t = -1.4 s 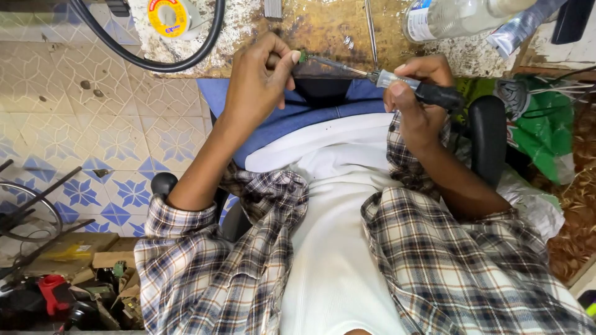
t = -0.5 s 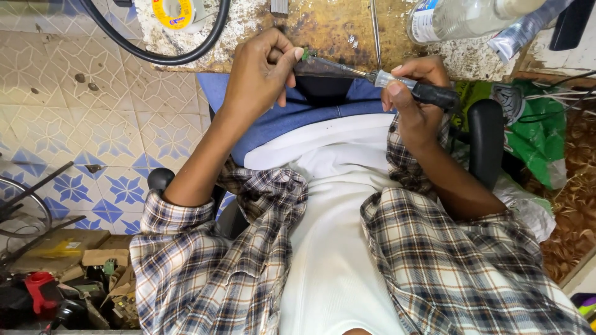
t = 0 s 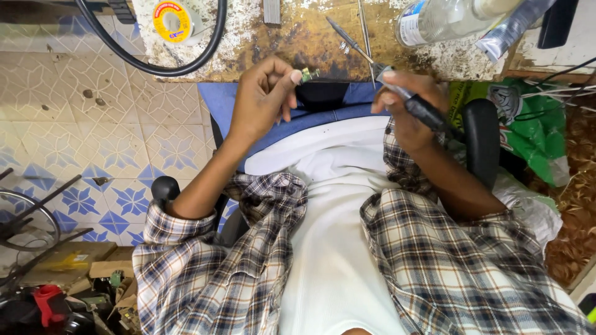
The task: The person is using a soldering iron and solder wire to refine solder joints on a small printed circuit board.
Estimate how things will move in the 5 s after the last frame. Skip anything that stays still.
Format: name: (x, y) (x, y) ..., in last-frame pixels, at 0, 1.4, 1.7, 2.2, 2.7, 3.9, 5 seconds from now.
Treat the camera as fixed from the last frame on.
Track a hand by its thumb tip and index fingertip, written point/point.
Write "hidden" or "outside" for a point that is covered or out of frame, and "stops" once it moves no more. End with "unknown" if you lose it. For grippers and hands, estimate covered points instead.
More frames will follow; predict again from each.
soldering iron with black handle: (393, 84) (384, 88) (403, 92) (388, 94) (386, 93) (384, 95) (412, 92)
small green circuit board: (308, 74) (320, 88) (306, 74) stops
left hand: (299, 74)/(294, 86) (314, 96)/(318, 105) (304, 82)/(309, 94) (304, 82)/(303, 95) stops
right hand: (390, 96)/(389, 82) (370, 117)/(373, 96) (414, 104)/(412, 95) (393, 97)/(402, 89) (394, 96)/(401, 89) (391, 98)/(398, 92) (423, 99)/(435, 90)

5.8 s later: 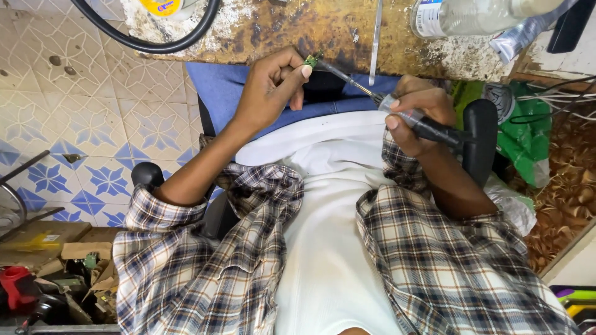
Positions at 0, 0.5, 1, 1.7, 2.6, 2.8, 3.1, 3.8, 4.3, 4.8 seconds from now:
soldering iron with black handle: (391, 105) (400, 94) (407, 91) (402, 91) (370, 99) (361, 108) (383, 101) (387, 92) (377, 89) (376, 84)
small green circuit board: (312, 61) (308, 53) (300, 37) stops
solder wire spool with yellow label: (162, 5) (162, 5) (162, 5) (258, 48) (314, 110) (319, 118) (324, 111) (267, 52) (274, 47) (274, 45)
left hand: (309, 68)/(303, 84) (306, 62)/(306, 80) (225, 24)/(210, 18) (265, 64)/(259, 27) (334, 116)/(322, 101) (339, 125)/(329, 107) (345, 125)/(333, 115) (281, 54)/(274, 54) (279, 58)/(272, 53) (277, 59)/(276, 48)
right hand: (390, 116)/(398, 107) (403, 103)/(410, 95) (411, 100)/(421, 92) (408, 100)/(416, 92) (354, 116)/(350, 106) (352, 122)/(346, 120) (369, 117)/(364, 110) (380, 131)/(379, 100) (379, 103)/(382, 88) (382, 96)/(381, 82)

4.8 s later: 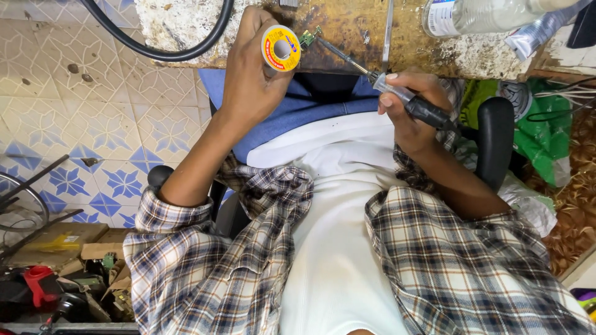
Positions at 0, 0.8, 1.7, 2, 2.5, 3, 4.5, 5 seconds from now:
solder wire spool with yellow label: (281, 48) (283, 49) (283, 48) (284, 49) (280, 46) (287, 50) (291, 42) (293, 43)
left hand: (285, 62)/(284, 51) (284, 62)/(281, 53) (286, 62)/(286, 50) (284, 65)/(284, 52) (292, 59)/(284, 49) (288, 65)/(284, 54) (298, 56)/(288, 46) (297, 59)/(287, 48)
right hand: (391, 96)/(389, 82) (388, 96)/(388, 82) (390, 95)/(390, 79) (389, 94)/(390, 78) (392, 93)/(393, 78) (392, 94)/(392, 80) (398, 89)/(400, 73) (397, 89)/(398, 73)

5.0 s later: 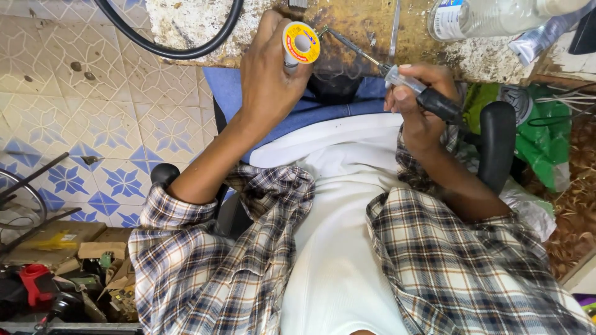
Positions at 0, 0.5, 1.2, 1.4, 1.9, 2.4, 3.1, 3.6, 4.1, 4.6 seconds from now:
soldering iron with black handle: (395, 76) (395, 75) (394, 75) (395, 75) (398, 76) (398, 76) (400, 76) (404, 76) (410, 77) (419, 77)
small green circuit board: (320, 33) (320, 33) (320, 33) (320, 33) (320, 33) (320, 33) (320, 33) (320, 33) (320, 33) (326, 44)
solder wire spool with yellow label: (301, 43) (300, 42) (301, 42) (301, 42) (302, 43) (304, 43) (292, 47) outside (178, 5) (178, 5)
left hand: (304, 59)/(294, 47) (303, 58)/(294, 47) (303, 59)/(294, 47) (303, 59)/(294, 48) (305, 57)/(296, 47) (307, 58)/(296, 48) (308, 51)/(298, 46) outside (298, 45)/(290, 38) (303, 46)/(298, 45)
right hand: (403, 89)/(403, 74) (402, 90)/(404, 74) (402, 90)/(403, 74) (403, 89)/(404, 74) (408, 90)/(407, 76) (407, 91)/(406, 74) (409, 88)/(410, 74) (412, 90)/(412, 76) (419, 89)/(420, 75) (431, 93)/(432, 75)

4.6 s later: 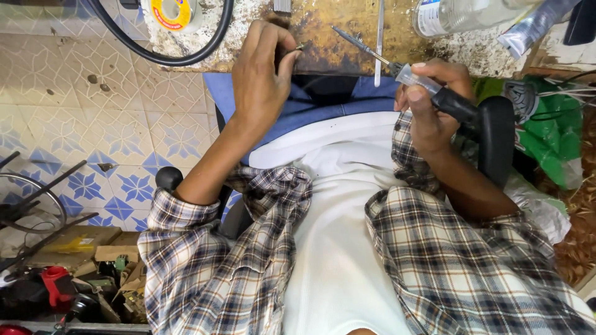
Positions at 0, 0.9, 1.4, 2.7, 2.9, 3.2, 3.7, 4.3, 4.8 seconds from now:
soldering iron with black handle: (406, 76) (382, 93) stops
small green circuit board: (301, 47) (297, 49) (293, 54) (289, 57) stops
left hand: (294, 50)/(287, 50) (299, 52)/(292, 59) stops
right hand: (418, 92)/(419, 74) (390, 107)/(389, 89) (392, 109)/(391, 93) stops

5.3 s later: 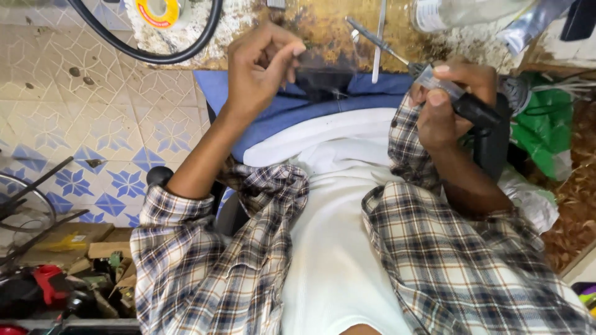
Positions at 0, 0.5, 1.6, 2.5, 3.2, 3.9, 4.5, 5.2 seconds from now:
soldering iron with black handle: (426, 77) (415, 87) (386, 100) (379, 110) (406, 154) (408, 156) (400, 135) (404, 136)
small green circuit board: (304, 47) (305, 47) (307, 50) (303, 63) (315, 82) (309, 61) (300, 56) (303, 61)
left hand: (296, 42)/(300, 51) (301, 41)/(297, 53) (302, 42)/(296, 54) (299, 59)/(296, 68) (305, 89)/(305, 93) (292, 48)/(294, 58) (292, 53)/(291, 60) (292, 65)/(292, 66)
right hand: (440, 94)/(443, 76) (428, 102)/(431, 86) (392, 114)/(395, 99) (383, 124)/(385, 111) (417, 177)/(425, 161) (411, 175)/(421, 166) (405, 163)/(412, 143) (411, 155)/(421, 137)

